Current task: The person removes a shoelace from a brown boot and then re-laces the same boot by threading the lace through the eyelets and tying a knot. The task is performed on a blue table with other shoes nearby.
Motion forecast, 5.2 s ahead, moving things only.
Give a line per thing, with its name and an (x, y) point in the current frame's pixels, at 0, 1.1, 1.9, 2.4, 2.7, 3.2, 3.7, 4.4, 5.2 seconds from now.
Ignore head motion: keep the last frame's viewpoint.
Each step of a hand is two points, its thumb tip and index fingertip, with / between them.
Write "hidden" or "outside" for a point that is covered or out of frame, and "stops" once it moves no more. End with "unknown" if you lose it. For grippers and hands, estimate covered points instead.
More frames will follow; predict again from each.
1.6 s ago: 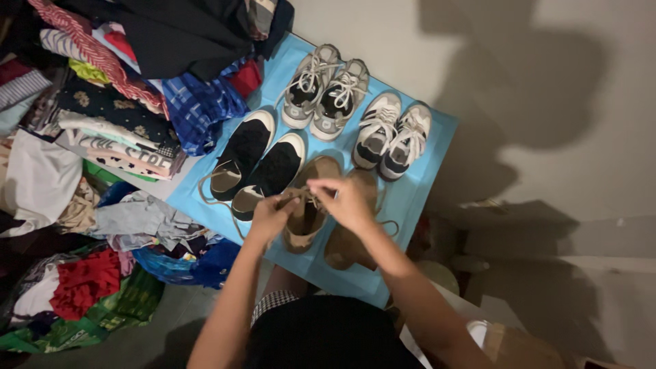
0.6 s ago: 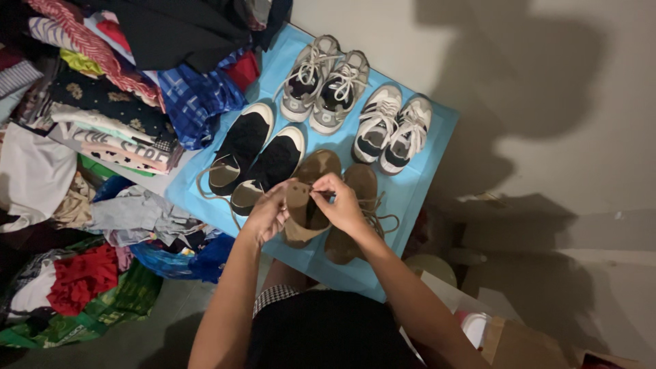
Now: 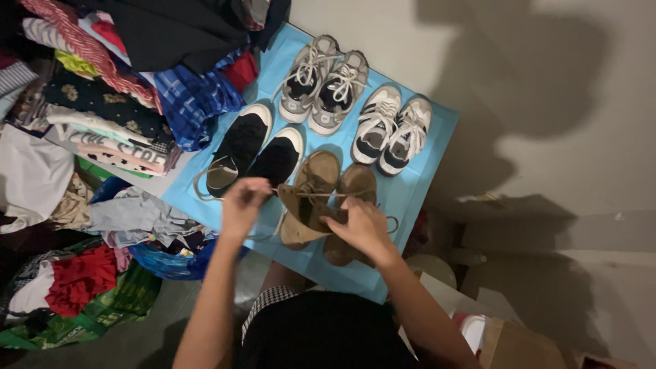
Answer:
brown suede boot: (309, 201) (315, 200) (307, 203) (290, 215) (287, 216) (287, 216) (287, 216) (308, 202) (324, 194)
tan shoelace: (305, 193) (283, 186) (273, 194) (236, 176) (225, 141) (255, 149) (305, 181) (290, 180) (293, 178)
left hand: (265, 189)/(264, 186) (211, 168)/(208, 167) (253, 217)/(253, 223) (148, 135)/(167, 151) (105, 88)/(131, 109) (221, 102)/(239, 112) (306, 169)/(308, 139) (313, 206)/(312, 202) (320, 204)/(318, 202)
right hand: (325, 221)/(345, 213) (348, 210)/(351, 216) (346, 202)/(346, 205) (274, 180)/(273, 158) (278, 128)/(274, 131) (264, 154)/(262, 143) (307, 155)/(307, 151) (332, 206)/(328, 202) (337, 206)/(334, 203)

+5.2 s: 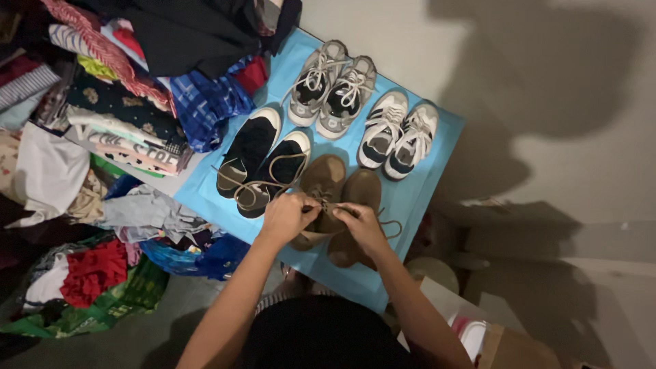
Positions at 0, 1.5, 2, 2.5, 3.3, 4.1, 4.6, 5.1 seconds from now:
tan shoelace: (292, 183) (313, 202) (308, 198) (313, 204) (318, 204) (305, 195) (305, 195) (334, 209)
left hand: (318, 210)/(316, 208) (320, 235)/(313, 227) (317, 239)/(314, 233) (286, 209)/(288, 183) (270, 180)/(268, 180) (288, 198)/(284, 198) (286, 201)/(290, 202) (282, 202)/(286, 201)
right hand: (335, 213)/(333, 209) (396, 200)/(389, 190) (326, 222)/(326, 216) (350, 224)/(350, 205) (382, 223)/(383, 222) (318, 205)/(319, 200) (326, 203)/(331, 202) (475, 192)/(477, 214)

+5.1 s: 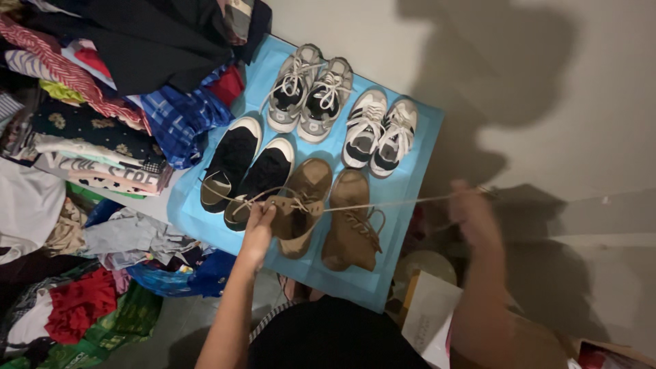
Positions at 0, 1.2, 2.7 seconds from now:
tan shoelace: (324, 209) (304, 189) (291, 190)
left hand: (272, 207)/(276, 205) (286, 187)/(288, 183) (281, 194)/(290, 205)
right hand: (461, 182)/(464, 202) (327, 184)/(323, 172) (300, 200)/(300, 192)

